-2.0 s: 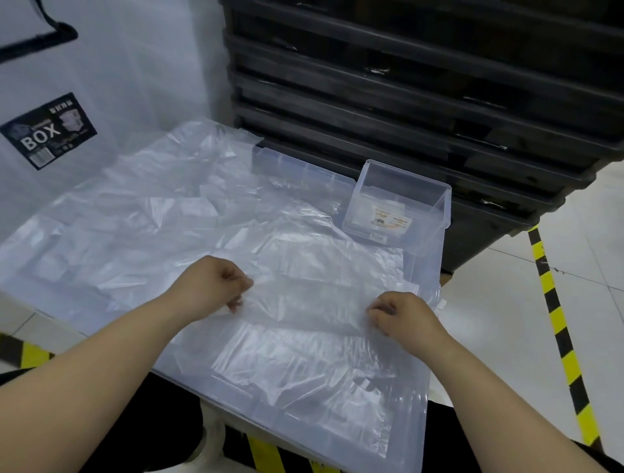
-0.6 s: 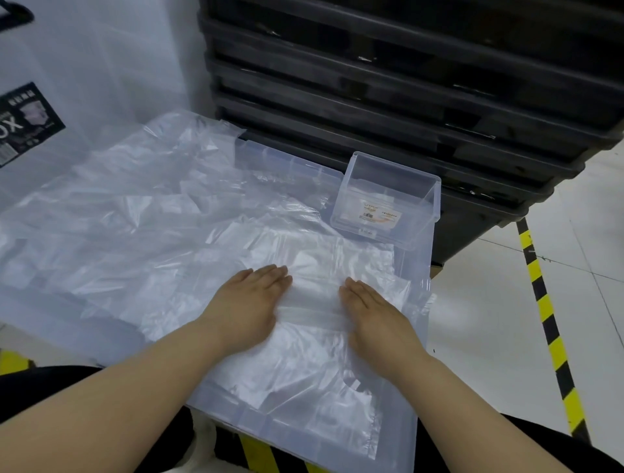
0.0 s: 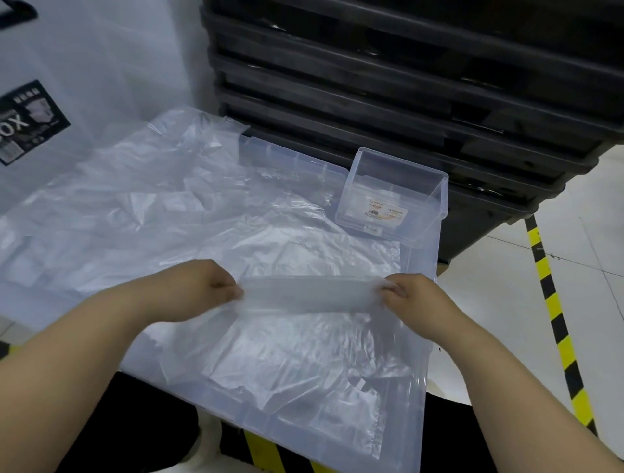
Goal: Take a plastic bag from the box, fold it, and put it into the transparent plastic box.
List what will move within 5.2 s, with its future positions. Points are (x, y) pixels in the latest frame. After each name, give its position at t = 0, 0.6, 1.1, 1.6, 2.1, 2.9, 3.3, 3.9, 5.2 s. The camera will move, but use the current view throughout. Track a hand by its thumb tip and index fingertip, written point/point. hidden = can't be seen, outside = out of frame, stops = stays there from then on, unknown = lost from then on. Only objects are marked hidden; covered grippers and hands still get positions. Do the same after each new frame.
thin translucent plastic bag: (310, 295) (326, 290) (314, 292) (315, 291) (311, 294) (312, 276) (299, 297) (298, 301) (309, 290)
left hand: (244, 285)/(226, 306) (310, 304)/(302, 282) (325, 306)/(312, 261) (285, 280)/(283, 262) (286, 319)/(271, 262) (284, 292)/(264, 294) (282, 290)/(292, 301) (243, 349)/(280, 306) (285, 328)/(287, 322)
right hand: (383, 289)/(384, 306) (368, 281)/(376, 289) (315, 298)/(317, 268) (352, 285)/(363, 253) (352, 287)/(364, 255) (348, 269)/(368, 226) (315, 345)/(304, 307) (307, 337)/(299, 339) (327, 288)/(323, 294)

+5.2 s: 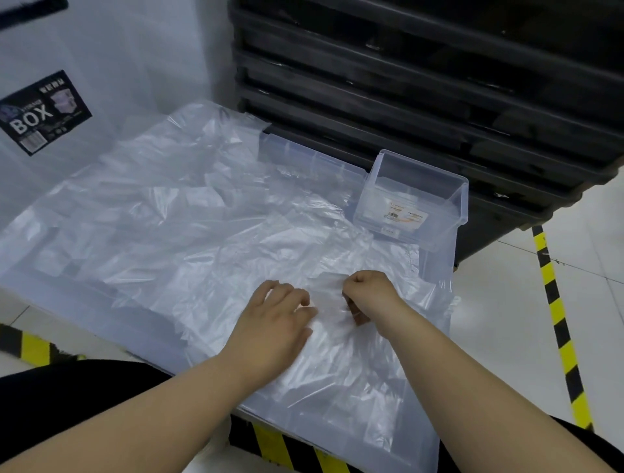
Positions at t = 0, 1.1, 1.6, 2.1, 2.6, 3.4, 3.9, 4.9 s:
thin translucent plastic bag: (330, 291) (348, 294) (350, 303) (354, 309) (351, 298) (345, 310) (342, 301) (322, 292)
left hand: (307, 327)/(307, 321) (317, 366)/(323, 331) (322, 367)/(324, 338) (334, 355)/(339, 351) (335, 333)/(332, 352) (332, 328)/(330, 331) (329, 311)/(326, 288) (330, 312)/(305, 293)
right hand: (346, 289)/(343, 295) (375, 261)/(380, 281) (352, 315)/(360, 325) (363, 322)/(371, 328) (343, 377)/(351, 354) (340, 342)/(337, 314) (361, 299)/(368, 315) (329, 298)/(331, 282)

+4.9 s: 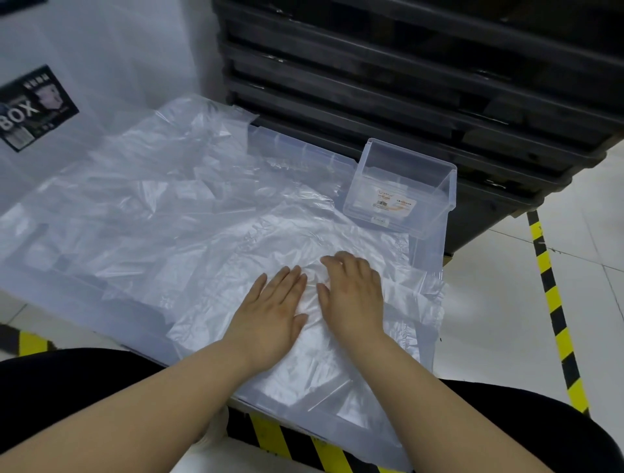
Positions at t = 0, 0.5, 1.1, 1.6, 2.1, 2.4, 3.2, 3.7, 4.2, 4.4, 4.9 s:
thin translucent plastic bag: (312, 281) (311, 279) (324, 272) (330, 244) (409, 173) (413, 150) (389, 187) (384, 192) stops
left hand: (317, 299)/(296, 283) (312, 290)/(302, 252) (309, 280)/(302, 275) (314, 243)/(301, 248) (349, 198)/(350, 169) (359, 200)/(364, 167) (365, 201)/(367, 164) (338, 233)/(344, 203) (284, 336)/(291, 271) (286, 336)/(294, 270) (287, 335)/(307, 263)
right hand: (319, 287)/(321, 270) (327, 295)/(330, 247) (317, 283)/(334, 243) (328, 256)/(341, 231) (419, 172)/(414, 172) (419, 148)/(413, 148) (411, 181)/(405, 189) (410, 168)/(406, 166) (354, 278)/(360, 256) (356, 275)/(358, 268) (367, 257)/(365, 261)

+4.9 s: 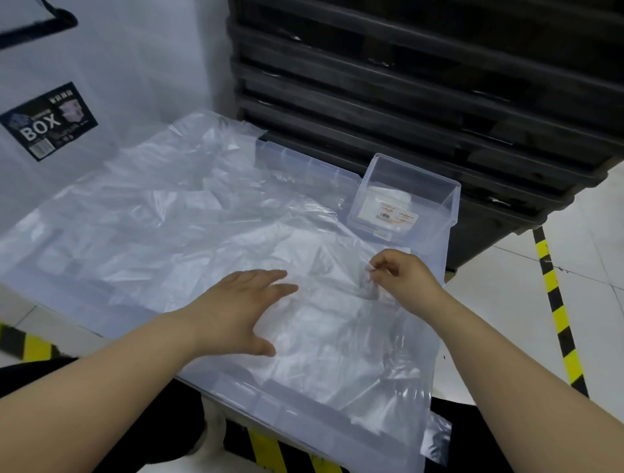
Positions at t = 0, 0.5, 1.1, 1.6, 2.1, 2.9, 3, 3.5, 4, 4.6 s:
thin translucent plastic bag: (327, 322) (314, 330) (303, 330) (299, 314) (308, 307) (311, 299) (312, 300) (312, 300) (309, 303) (307, 304)
left hand: (287, 346)/(308, 274) (295, 363)/(310, 317) (286, 320)/(275, 322) (246, 307)/(233, 318) (292, 328)/(290, 287) (271, 345)/(287, 281) (270, 345)/(289, 281) (274, 345)/(291, 281) (272, 349)/(283, 274) (268, 351)/(283, 279)
right hand: (368, 270)/(366, 274) (297, 339)/(304, 311) (327, 326)/(321, 332) (359, 308)/(348, 313) (351, 297)/(348, 302) (326, 262)/(329, 262) (338, 262)/(343, 263) (360, 243)/(366, 242) (363, 306)/(363, 315) (376, 278)/(369, 256)

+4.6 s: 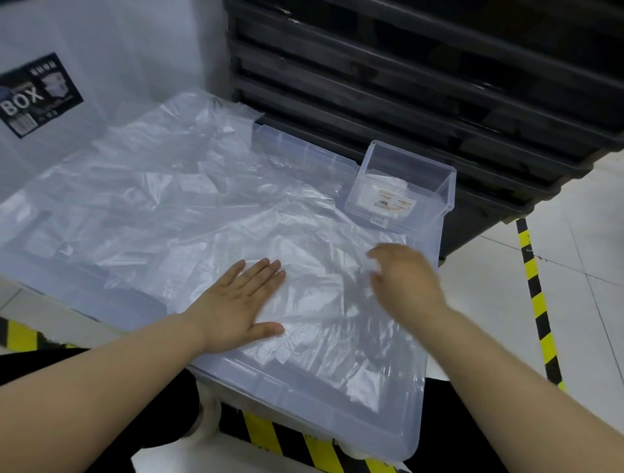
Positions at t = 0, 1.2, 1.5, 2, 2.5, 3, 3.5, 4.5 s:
thin translucent plastic bag: (310, 288) (304, 279) (305, 291) (304, 279) (314, 278) (303, 277) (290, 276) (318, 249)
left hand: (274, 332)/(284, 263) (282, 299)/(278, 301) (262, 283)/(243, 303) (264, 271)/(253, 252) unknown
right hand: (375, 263)/(367, 242) (336, 285)/(318, 275) (350, 283)/(337, 281) (350, 267)/(348, 246) (380, 258)/(377, 229) (320, 281)/(329, 242) (315, 263)/(306, 237) (324, 254)/(333, 266)

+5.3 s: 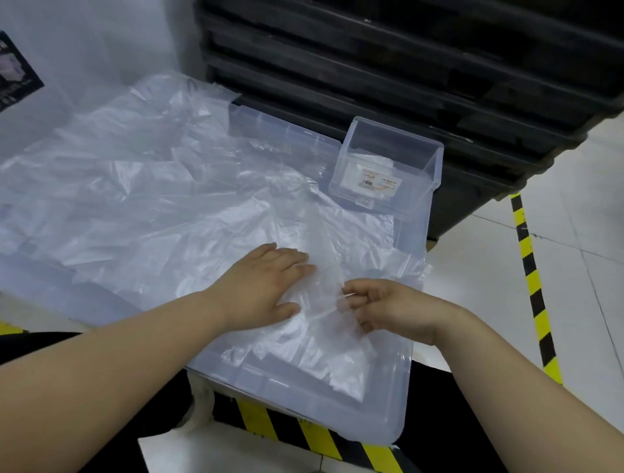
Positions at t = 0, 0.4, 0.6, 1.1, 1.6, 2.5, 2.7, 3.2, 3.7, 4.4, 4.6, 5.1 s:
thin translucent plastic bag: (322, 273) (324, 272) (324, 274) (319, 277) (319, 265) (315, 256) (316, 255) (308, 251) (304, 267) (280, 254) (281, 256) (276, 257)
left hand: (298, 308)/(299, 282) (301, 313)/(326, 267) (298, 308)/(326, 266) (299, 314)/(326, 267) (313, 291)/(308, 293) (303, 342)/(325, 277) (297, 334)/(325, 275) (291, 301)/(294, 279) (285, 257)/(281, 272) (268, 249)/(261, 239) (279, 280)/(270, 268) (285, 284)/(275, 224)
right hand: (352, 319)/(331, 305) (387, 312)/(343, 315) (366, 293)/(335, 266) (333, 296)/(319, 302) (338, 276)/(333, 291) (330, 252)/(338, 262) (328, 267)/(334, 256) (328, 279)/(317, 281) (309, 280)/(306, 270) (292, 248)/(291, 257) (290, 247)/(292, 253) (289, 264)/(279, 226)

